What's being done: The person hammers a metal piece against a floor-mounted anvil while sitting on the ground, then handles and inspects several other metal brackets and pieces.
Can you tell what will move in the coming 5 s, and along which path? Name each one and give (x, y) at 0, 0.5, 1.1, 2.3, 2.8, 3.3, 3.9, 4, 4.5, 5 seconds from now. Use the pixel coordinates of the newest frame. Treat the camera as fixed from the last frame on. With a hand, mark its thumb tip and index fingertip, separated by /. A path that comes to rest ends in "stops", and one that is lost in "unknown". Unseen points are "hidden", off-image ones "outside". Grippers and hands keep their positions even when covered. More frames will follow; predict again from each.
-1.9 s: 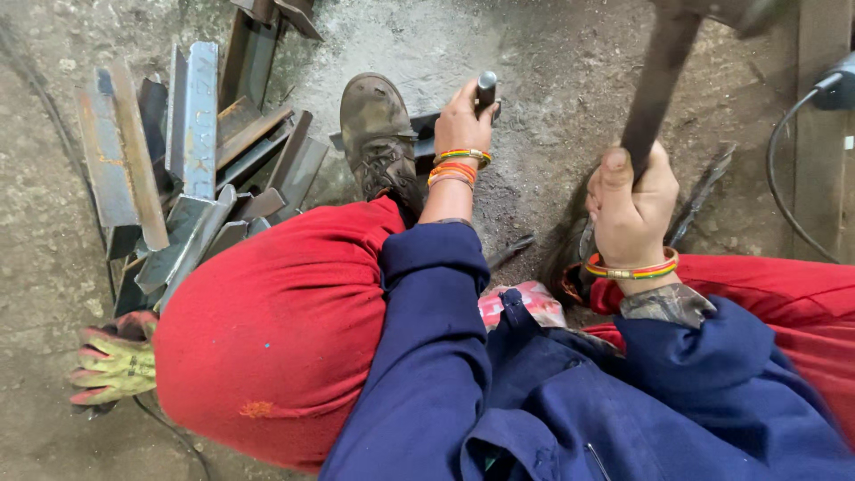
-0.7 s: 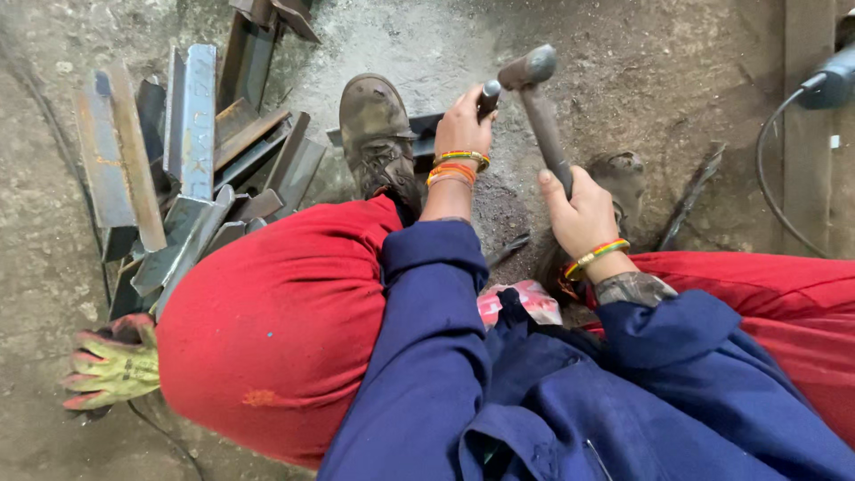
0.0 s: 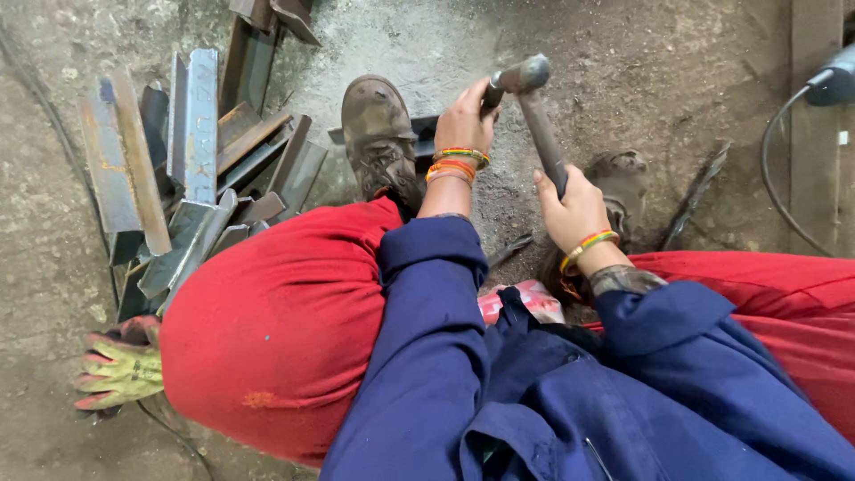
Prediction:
metal-handled hammer: (548, 150) (546, 155) (533, 159) (604, 124) (544, 158) (569, 160) (577, 163) stops
steel chisel: (490, 98) (488, 104) (480, 108) (471, 111) (476, 119) (453, 157) (557, 183) (555, 184) (565, 185) (563, 182)
left hand: (496, 110)/(490, 79) (494, 110)/(484, 84) (492, 119)/(475, 92) (482, 118)/(463, 99) (488, 127)/(472, 107) (466, 150)/(441, 157) (500, 221)/(489, 198) (489, 206)/(477, 182) (453, 171)/(439, 112) (455, 149)/(442, 137)
right hand: (539, 175)/(556, 185) (537, 177)/(555, 187) (537, 180)/(556, 188) (595, 152)/(590, 175) (539, 187)/(549, 194) (546, 174)/(576, 162) (545, 193)/(543, 197) (546, 198)/(552, 195) (565, 205)/(576, 182) (562, 178)/(573, 173)

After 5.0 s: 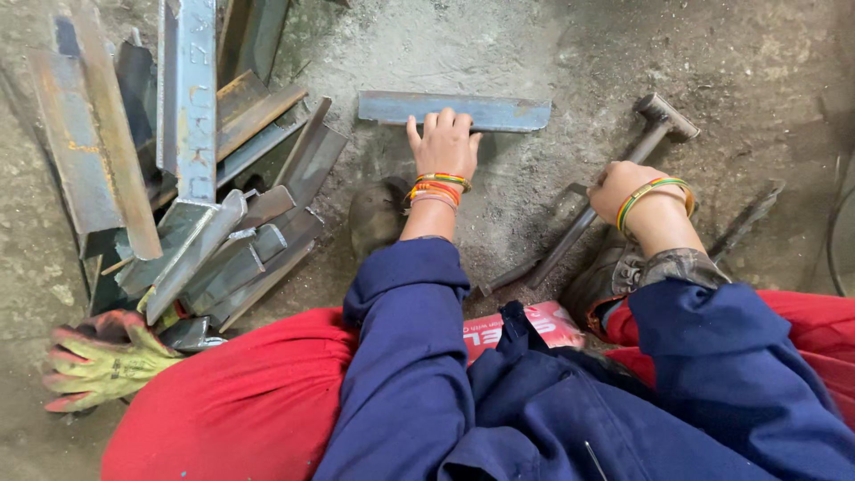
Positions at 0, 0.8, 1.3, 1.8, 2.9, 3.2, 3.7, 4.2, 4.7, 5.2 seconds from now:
steel chisel: (594, 195) (592, 205) (587, 195) (555, 192) (573, 227) (567, 183) (535, 96) (581, 56) (614, 31) (548, 69)
blue-grey angle iron piece: (454, 112) (531, 91) (530, 127) (515, 158) (465, 142) (486, 135) (493, 125) (471, 116) (473, 111) (469, 119)
left hand: (479, 139)/(466, 123) (504, 117)/(493, 123) (512, 165)/(495, 167) (511, 191)/(493, 187) (493, 159)/(443, 117) (505, 160)/(465, 111) (511, 156)/(467, 95) (500, 139)/(453, 92) stops
right hand: (595, 193)/(607, 186) (593, 211)/(605, 197) (575, 211)/(601, 189) (506, 202)/(547, 142) (582, 258)/(587, 202) (575, 209)/(594, 162) (535, 23)/(549, 18) outside outside outside/(613, 3)

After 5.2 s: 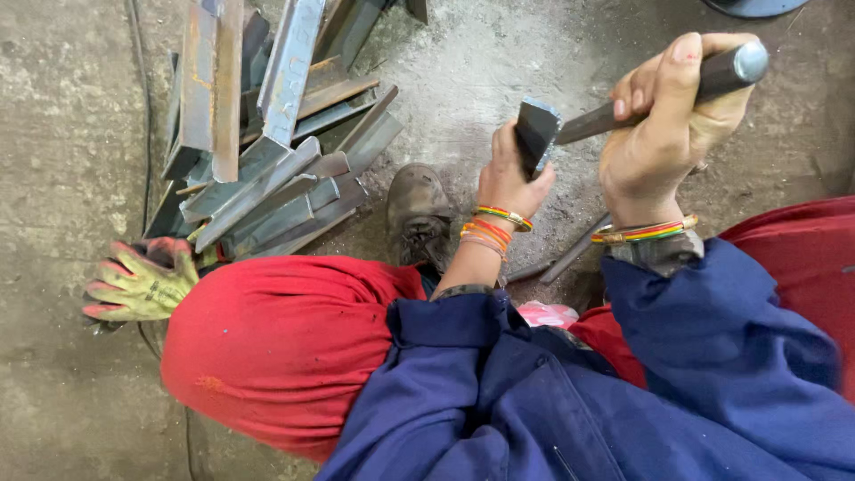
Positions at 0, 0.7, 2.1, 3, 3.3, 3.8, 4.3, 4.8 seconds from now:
steel chisel: (648, 102) (675, 92) (678, 118) (724, 145) (685, 146) (759, 141) (748, 128) (687, 124)
blue-grey angle iron piece: (534, 139) (530, 143) (551, 143) (551, 149) (548, 146) (544, 151) (547, 147) (532, 144)
right hand: (736, 42)/(711, 62) (740, 38)/(732, 51) (729, 56)/(719, 81) (807, 92)/(793, 115) (745, 88)/(744, 107) (825, 94)/(800, 119) (813, 90)/(784, 110) (761, 66)/(751, 89)

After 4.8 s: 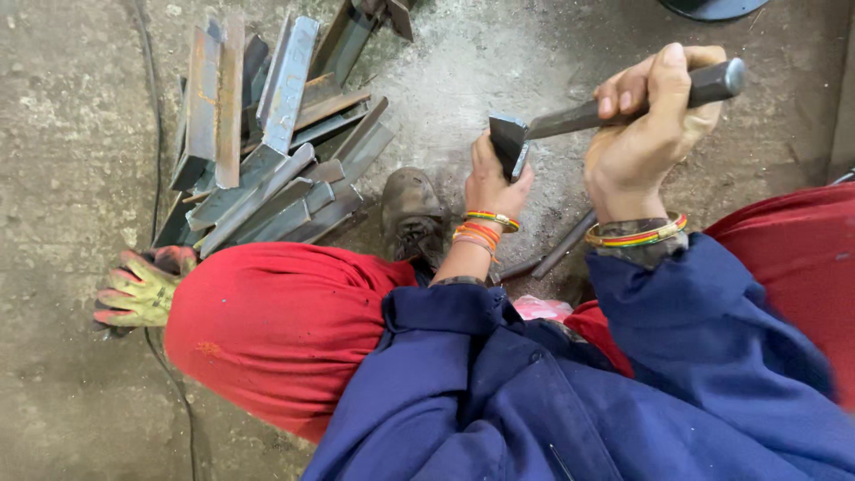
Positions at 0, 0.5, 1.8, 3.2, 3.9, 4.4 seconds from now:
steel chisel: (628, 107) (645, 117) (539, 142) (542, 156) (650, 147) (566, 144)
blue-grey angle iron piece: (509, 147) (509, 153) (475, 153) (496, 127) (508, 116) (525, 131)
left hand: (531, 163)/(494, 127) (530, 168)/(492, 131) (489, 145)/(461, 118) (512, 146)/(489, 111) (524, 148)/(507, 107) (532, 150)/(517, 110)
right hand: (680, 49)/(677, 71) (689, 62)/(683, 87) (576, 148)/(564, 134) (541, 179)/(566, 157) (590, 162)/(613, 151) (558, 161)/(584, 155)

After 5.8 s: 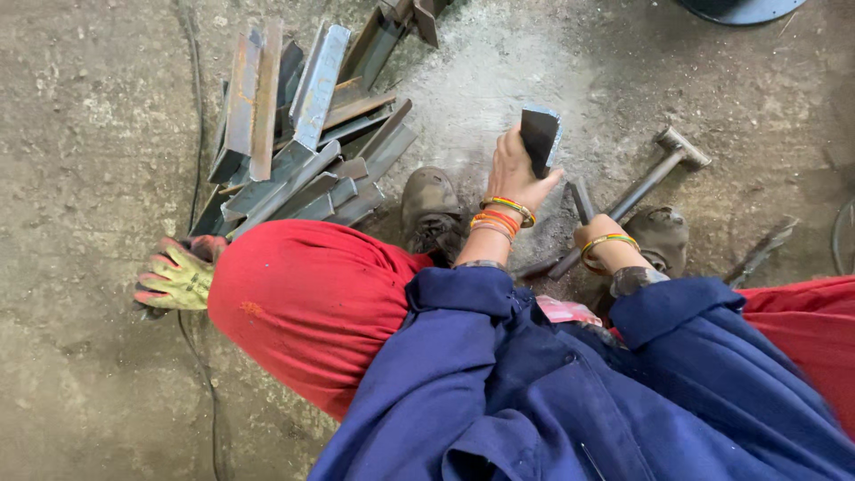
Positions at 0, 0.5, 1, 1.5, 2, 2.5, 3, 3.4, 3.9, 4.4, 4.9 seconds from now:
steel chisel: (586, 210) (594, 212) (593, 215) (594, 218) (616, 184) (602, 164) (605, 166) (602, 169) (595, 165) (595, 164) (610, 167)
blue-grey angle iron piece: (538, 142) (518, 136) (464, 159) (481, 157) (519, 161) stops
left hand: (562, 170)/(515, 120) (564, 162)/(499, 141) (455, 169)/(442, 169) (467, 168)/(458, 171) (503, 174)/(496, 177) (502, 182)/(498, 188) (499, 182)/(497, 189) (500, 182)/(496, 190) (503, 181)/(497, 193) (549, 193)/(528, 138) (556, 201)/(526, 144)
right hand: (579, 232)/(592, 236) (588, 236)/(601, 236) (590, 237)/(601, 238) (589, 240)/(605, 242) (610, 199)/(625, 201) (605, 169)/(620, 164) (608, 163)/(619, 163) (606, 167)/(618, 168) (599, 164)/(611, 164) (601, 167)/(610, 166) (614, 160)/(623, 163)

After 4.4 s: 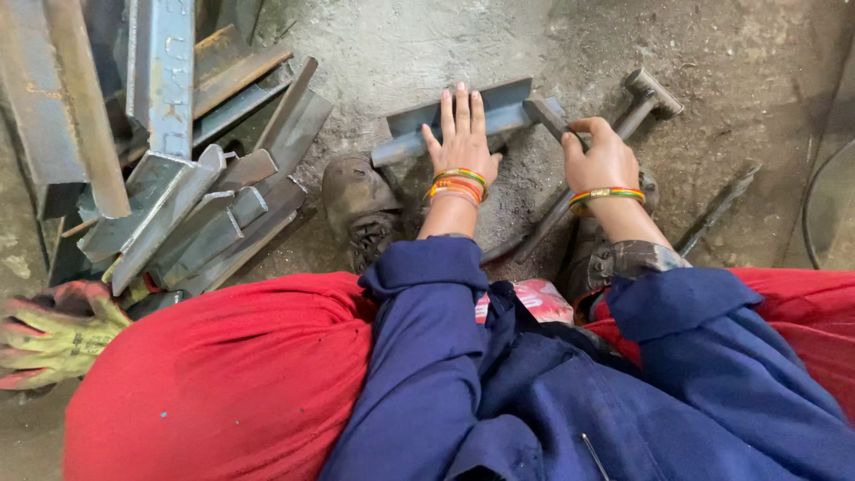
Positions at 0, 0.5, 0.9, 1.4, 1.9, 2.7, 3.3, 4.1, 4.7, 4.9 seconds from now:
steel chisel: (560, 128) (579, 133) (576, 128) (572, 136) (571, 131) (574, 126) (575, 146) (563, 122) (563, 133) (576, 133)
left hand: (502, 161)/(474, 90) (512, 169)/(472, 99) (513, 172)/(472, 101) (515, 176)/(474, 104) stops
right hand: (568, 135)/(578, 129) (585, 127)/(594, 127) (584, 131)/(594, 129) (581, 135)/(589, 130) (579, 140)/(591, 139) (585, 126)/(596, 125) (582, 146)/(594, 145) (571, 136)/(588, 131) (569, 143)/(585, 139) (586, 128)/(603, 120)

